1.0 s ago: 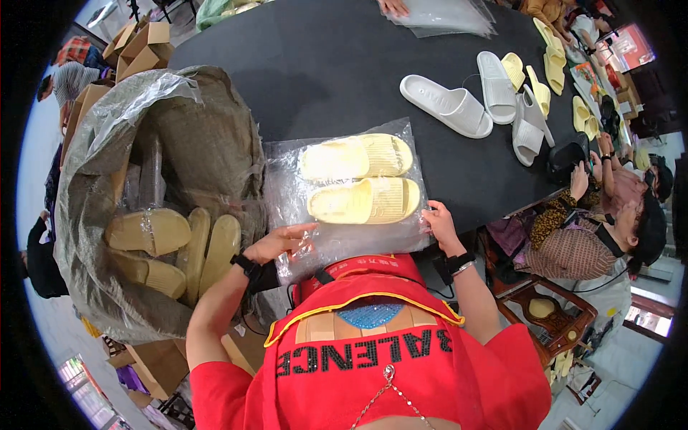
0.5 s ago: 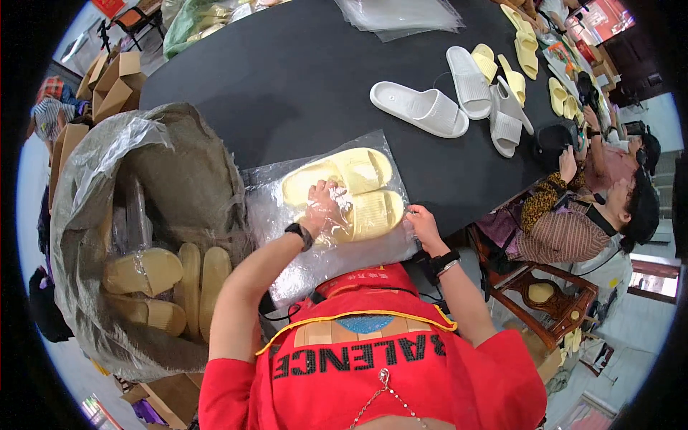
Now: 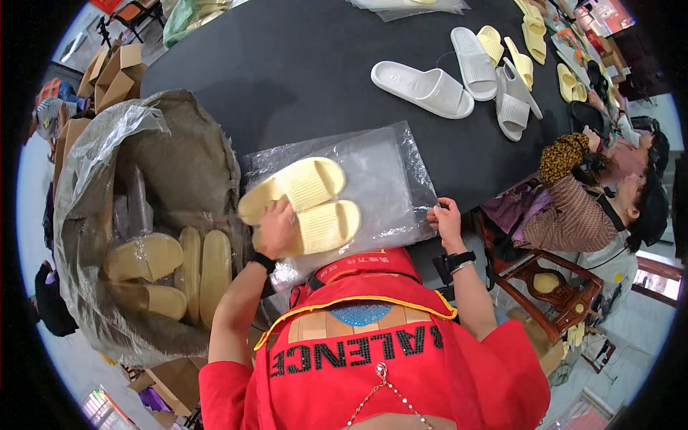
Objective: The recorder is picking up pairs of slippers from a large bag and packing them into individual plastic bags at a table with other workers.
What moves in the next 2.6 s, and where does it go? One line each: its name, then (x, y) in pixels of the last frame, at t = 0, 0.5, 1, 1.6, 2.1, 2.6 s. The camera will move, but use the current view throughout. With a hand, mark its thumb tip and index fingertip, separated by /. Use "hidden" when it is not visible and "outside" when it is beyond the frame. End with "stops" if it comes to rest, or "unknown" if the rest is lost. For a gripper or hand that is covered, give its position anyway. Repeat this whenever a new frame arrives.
pair of pale yellow slippers: (302, 209) (220, 184) (319, 193) (411, 101) (472, 102) (472, 102)
clear plastic bag: (346, 196) (343, 192) (332, 198) stops
left hand: (293, 217)/(296, 204) (211, 204)/(204, 182) (311, 203)/(311, 196) (406, 115)/(419, 94) (290, 187)/(283, 163) (270, 218)/(246, 202)
right hand: (435, 207)/(436, 201) (430, 203)/(427, 192) (398, 228)/(397, 214) (393, 225)/(391, 211) (392, 224)/(390, 213) (399, 233)/(395, 223)

